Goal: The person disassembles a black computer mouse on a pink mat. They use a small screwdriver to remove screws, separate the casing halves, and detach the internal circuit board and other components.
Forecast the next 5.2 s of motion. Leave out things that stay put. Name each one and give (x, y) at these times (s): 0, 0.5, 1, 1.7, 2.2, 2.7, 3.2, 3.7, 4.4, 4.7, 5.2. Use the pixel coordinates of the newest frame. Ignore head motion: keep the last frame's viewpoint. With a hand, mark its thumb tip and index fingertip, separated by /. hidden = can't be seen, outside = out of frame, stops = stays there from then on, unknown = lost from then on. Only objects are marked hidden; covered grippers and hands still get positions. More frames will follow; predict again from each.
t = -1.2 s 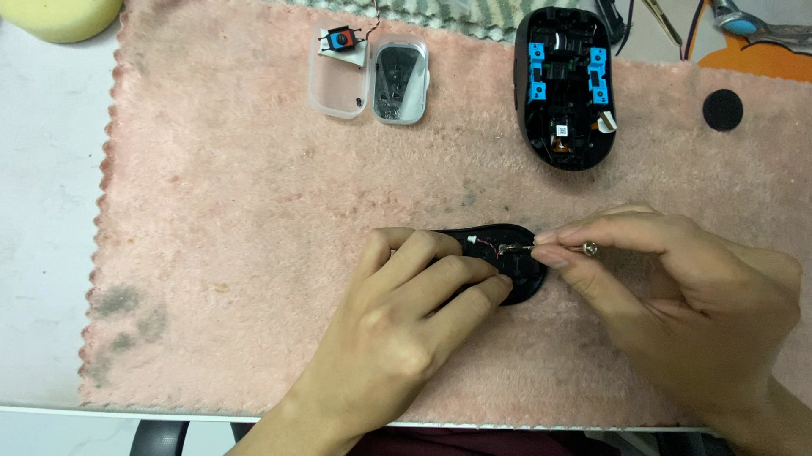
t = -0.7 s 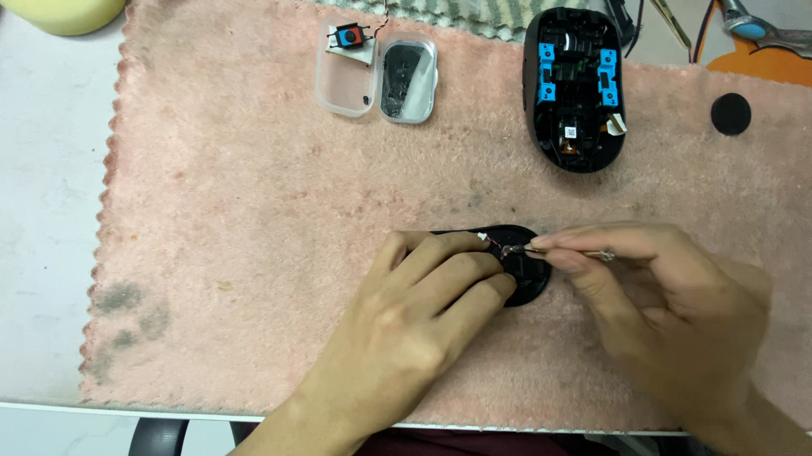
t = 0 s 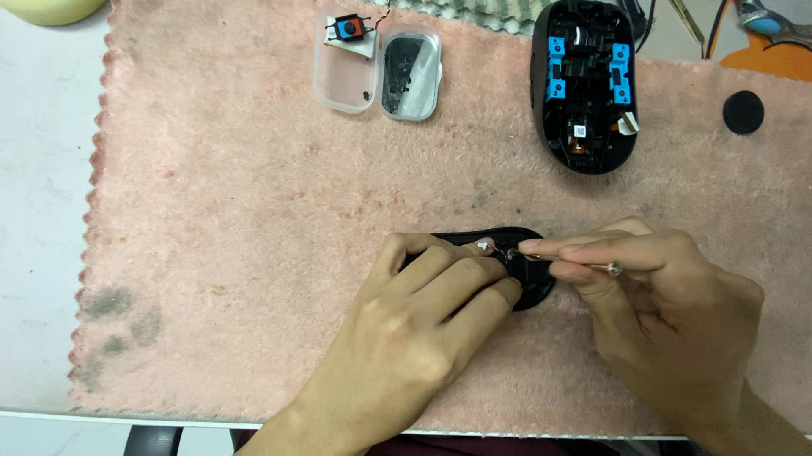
small silver screwdriver: (571, 263) (565, 264) (562, 249) (583, 240) (573, 251) (551, 253) (570, 253) (570, 257) (584, 252) (596, 250) (628, 233)
right hand: (562, 256)/(567, 254) (541, 253)/(531, 251) (541, 254)/(544, 217) (572, 241)/(598, 181) (558, 247)/(587, 209) (577, 254)/(580, 228) (573, 254)/(558, 214) (563, 244)/(597, 203) (584, 243)/(624, 195) (592, 248)/(634, 192) (627, 237)/(682, 165)

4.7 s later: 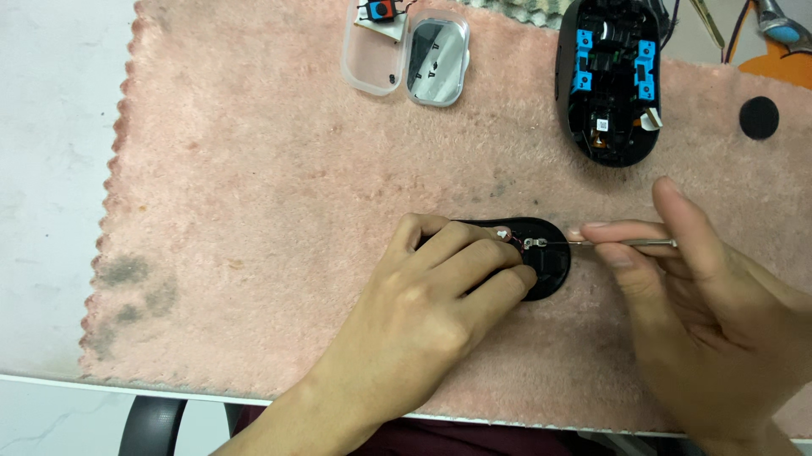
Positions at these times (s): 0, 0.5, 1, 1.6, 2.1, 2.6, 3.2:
small silver screwdriver: (614, 242) (644, 229) (652, 231) (611, 178) (600, 182) (631, 180) (691, 205)
short wire with white plug and metal contacts: (518, 239) (518, 239) (518, 239) (519, 231) (522, 232) (539, 221) (590, 244)
left hand: (521, 283)/(528, 274) (520, 283)/(533, 272) (517, 285)/(539, 268) (521, 289)/(528, 280) (514, 288)/(527, 274) (512, 288)/(520, 277) (540, 304)/(524, 292)
right hand: (610, 241)/(657, 186) (643, 232)/(703, 162) (679, 215)/(694, 161) (532, 251)/(530, 210) (538, 244)/(527, 230) (551, 238)/(542, 223) (598, 260)/(596, 245)

